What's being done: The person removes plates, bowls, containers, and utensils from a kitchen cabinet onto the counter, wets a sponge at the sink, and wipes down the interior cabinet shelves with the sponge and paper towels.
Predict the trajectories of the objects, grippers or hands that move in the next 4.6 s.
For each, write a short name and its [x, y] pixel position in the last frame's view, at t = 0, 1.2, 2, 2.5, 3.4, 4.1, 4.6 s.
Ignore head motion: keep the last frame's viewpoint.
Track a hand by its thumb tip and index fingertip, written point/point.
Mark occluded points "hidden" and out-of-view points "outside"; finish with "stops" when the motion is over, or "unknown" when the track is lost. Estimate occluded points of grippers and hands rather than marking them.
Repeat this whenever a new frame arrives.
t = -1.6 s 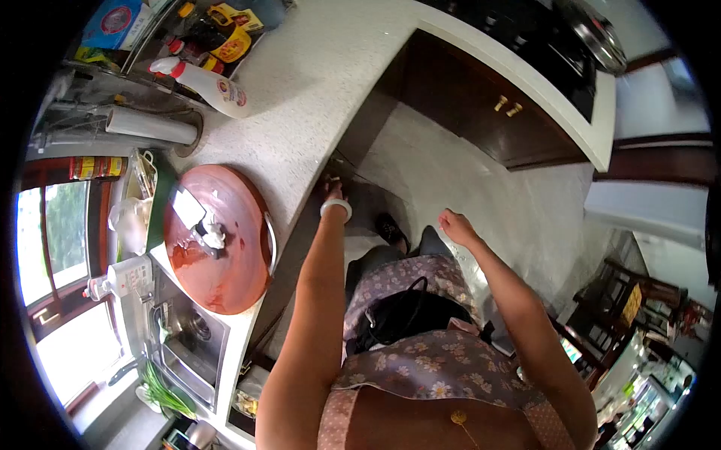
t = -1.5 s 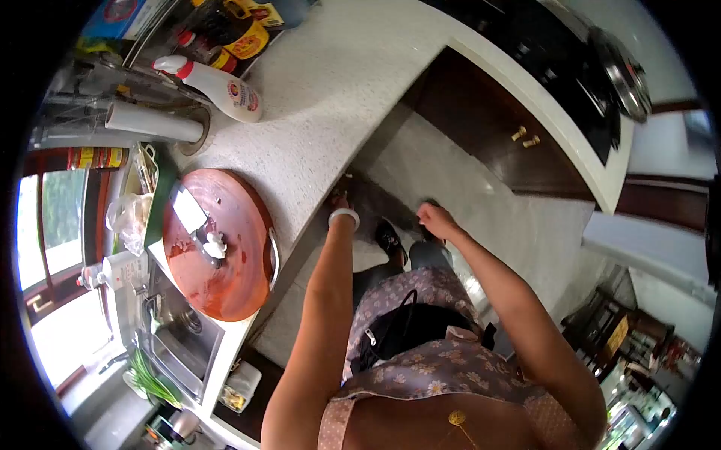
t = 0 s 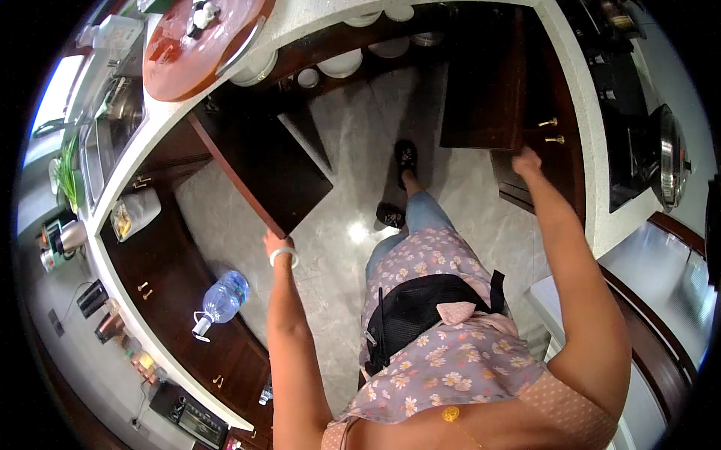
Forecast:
dark wooden cabinet door: [261, 166] [226, 159] [212, 165] [215, 168] [221, 174] [229, 178] [231, 176]
dark wooden cabinet door: [484, 84] [459, 86] stops
cleaver with dark handle: [194, 20] [194, 20] [207, 3] outside hidden hidden hidden
crumpled white paper towel: [205, 15] [205, 15] [226, 1] hidden hidden hidden hidden
white oval plate: [254, 67] hidden hidden hidden [245, 69] [253, 77] [259, 83]
left hand: [283, 235]/[277, 226] [227, 217]/[222, 224] [218, 226]/[209, 227] [219, 228]/[213, 233] [214, 229]/[209, 243] stops
right hand: [515, 156]/[520, 150] [242, 32]/[241, 24] [226, 10]/[210, 16] [194, 10]/[179, 15] [262, 64]/[269, 62] [268, 73]/[273, 70] [281, 70]/[293, 76]

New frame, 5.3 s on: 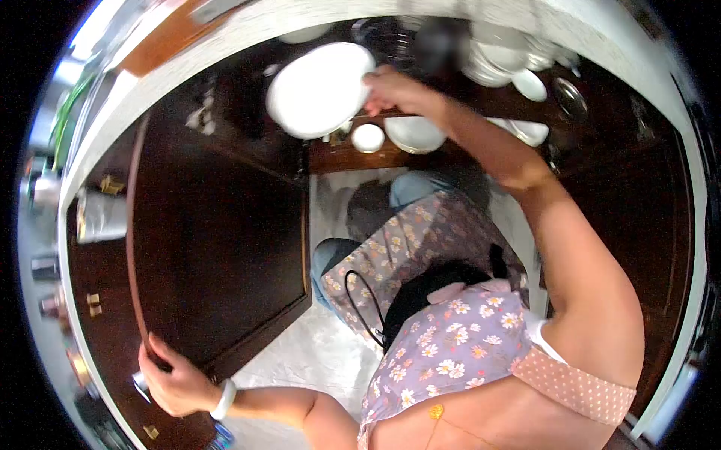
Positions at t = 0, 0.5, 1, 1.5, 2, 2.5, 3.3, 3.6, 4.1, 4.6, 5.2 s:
dark wooden cabinet door: [220, 253] [232, 244] [224, 244] [225, 251] [219, 233] [226, 231] [207, 216] [196, 239] [203, 235] [215, 243] [207, 217]
white oval plate: [321, 90] [461, 158] [486, 145] [417, 134] [408, 142] [445, 139] [451, 124] hidden hidden hidden hidden
white oval plate: hidden [313, 97] [313, 97] [313, 97] [313, 97] [313, 97] [313, 97] [305, 96] [334, 134] [466, 146] [466, 135]
left hand: [151, 339]/[144, 348] [156, 342]/[154, 357] [165, 343]/[158, 356] [156, 333]/[145, 343] [147, 306]/[136, 315] [144, 301]/[136, 315] [143, 311]/[134, 320] [146, 336]/[136, 344] [144, 329]/[135, 338] [142, 329]/[132, 339] [141, 308]/[131, 316]
right hand: [361, 78]/[363, 97] [493, 172]/[488, 185] [488, 161]/[481, 161] [426, 143]/[422, 142] [427, 153]/[422, 161] [455, 155]/[450, 159] [417, 138]/[413, 152] [327, 95]/[337, 112] [376, 128]/[380, 136] [475, 163]/[473, 167] [465, 143]/[456, 146]

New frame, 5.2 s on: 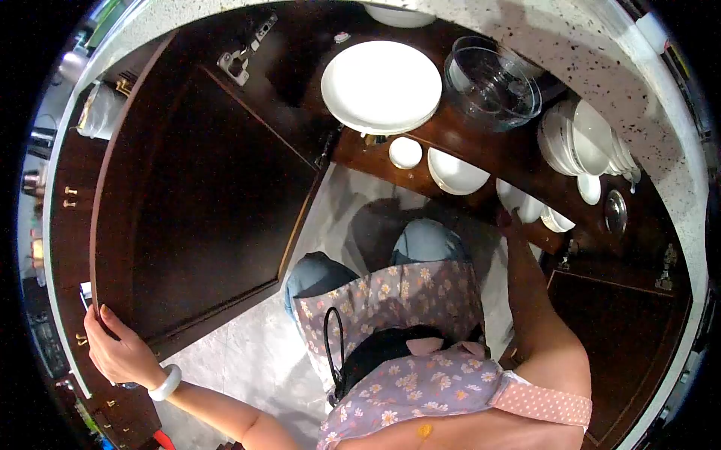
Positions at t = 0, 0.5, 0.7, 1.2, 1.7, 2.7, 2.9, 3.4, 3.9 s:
dark wooden cabinet door: [201, 202] [169, 244] [163, 260] [157, 271] [145, 300] [159, 294] [147, 277] [143, 245] [145, 259]
stack of round white plates: [381, 87] [381, 87] [370, 89] [389, 134] [396, 442] hidden hidden hidden hidden
left hand: [101, 304]/[89, 304] [101, 330]/[92, 333] [101, 336]/[92, 338] [98, 345]/[90, 347] [95, 374]/[92, 376] [104, 344]/[96, 350] [102, 339]/[95, 347] [96, 318]/[88, 324] [93, 327]/[89, 334]
right hand: [512, 208]/[501, 205] [398, 145]/[387, 154] [378, 115]/[372, 125] [430, 167]/[421, 158] outside/[539, 412] unknown

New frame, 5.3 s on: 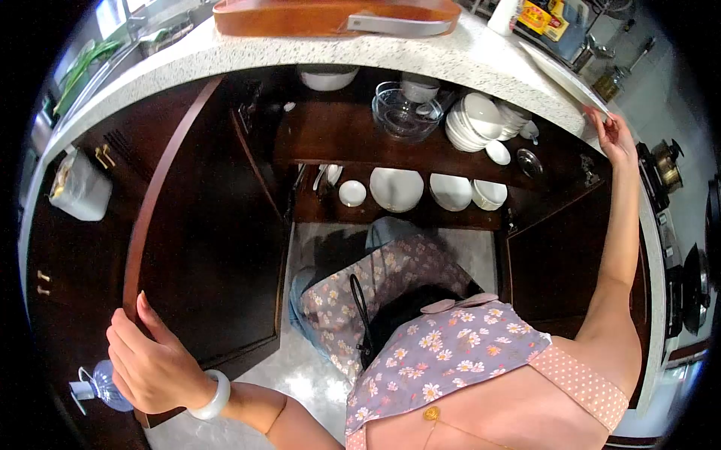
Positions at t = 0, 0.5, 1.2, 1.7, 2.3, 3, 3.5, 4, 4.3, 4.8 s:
dark wooden cabinet door: [212, 242] [207, 243] [204, 202] [198, 210] [225, 212] stops
large white oval platter: [563, 77] [552, 69] hidden hidden hidden hidden hidden [530, 80] stops
small white paper scrap: [290, 106] [290, 106] [293, 110] [279, 120] [272, 147] [161, 243] [154, 233] [155, 224] [149, 221] [107, 268]
large white bowl with orange motif: [328, 77] [328, 77] [328, 77] [328, 77] [328, 77] [328, 77] [318, 79] [299, 110] [311, 139] outside
left hand: [136, 293]/[119, 314] [130, 295]/[113, 313] [141, 232]/[125, 247] [134, 248]/[118, 263] [142, 252]/[119, 251] [162, 235]/[156, 222] [156, 215]/[150, 221] [150, 225]/[148, 224] [147, 224]/[144, 224] [99, 268]/[109, 268]
right hand: [609, 109]/[613, 123] [596, 97]/[593, 111] [288, 112]/[300, 105] [283, 114]/[276, 120] [280, 145]/[260, 148] [293, 110]/[298, 109] [325, 65]/[314, 70] [328, 112]/[319, 120] [356, 184]/[349, 193] [570, 54]/[525, 63]

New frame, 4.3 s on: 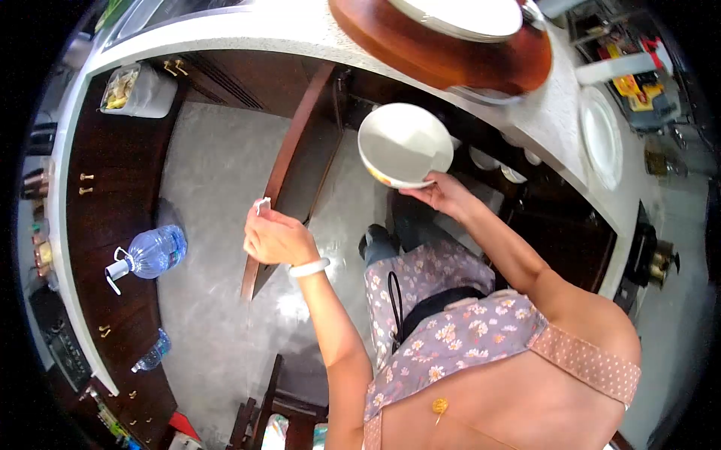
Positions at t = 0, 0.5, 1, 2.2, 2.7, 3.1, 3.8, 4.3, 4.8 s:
small white paper scrap: [263, 205] [232, 256] [250, 376] [75, 95] hidden hidden hidden hidden hidden
large white bowl with orange motif: [404, 145] [563, 176] [616, 133] [631, 136] stops
clear glass bowl: [481, 85] [481, 85] [481, 85] [481, 85] [481, 85] [481, 85] [481, 85] [477, 82] [484, 140]
left hand: [262, 209]/[258, 207] [231, 260]/[231, 250] [251, 384]/[250, 373] [75, 103]/[86, 97] [156, 120]/[158, 117] [312, 120]/[303, 101] [424, 110]/[420, 93] [444, 127]/[433, 105] [443, 131]/[438, 110]
right hand: [424, 176]/[415, 173] [592, 251]/[569, 223] [618, 176]/[604, 160] [610, 226]/[592, 219] [575, 201]/[558, 196] [506, 227]/[501, 219] [484, 139]/[473, 135] [487, 109]/[482, 101] [511, 172]/[502, 165]

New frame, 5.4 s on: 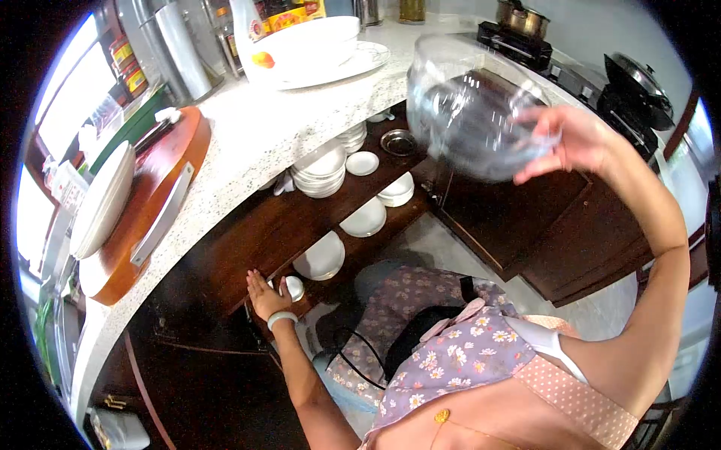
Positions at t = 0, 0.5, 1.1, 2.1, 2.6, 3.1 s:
clear glass bowl: [479, 109] [439, 23] [404, 28] [398, 37] stops
small white bowl with orange motif: hidden hidden [251, 191] [261, 176] [254, 186] [327, 231]
right hand: [538, 127]/[511, 121] [463, 33]/[467, 45] [424, 22]/[431, 39] [266, 172]/[266, 174] [256, 181]/[255, 185] [363, 209]/[350, 214]

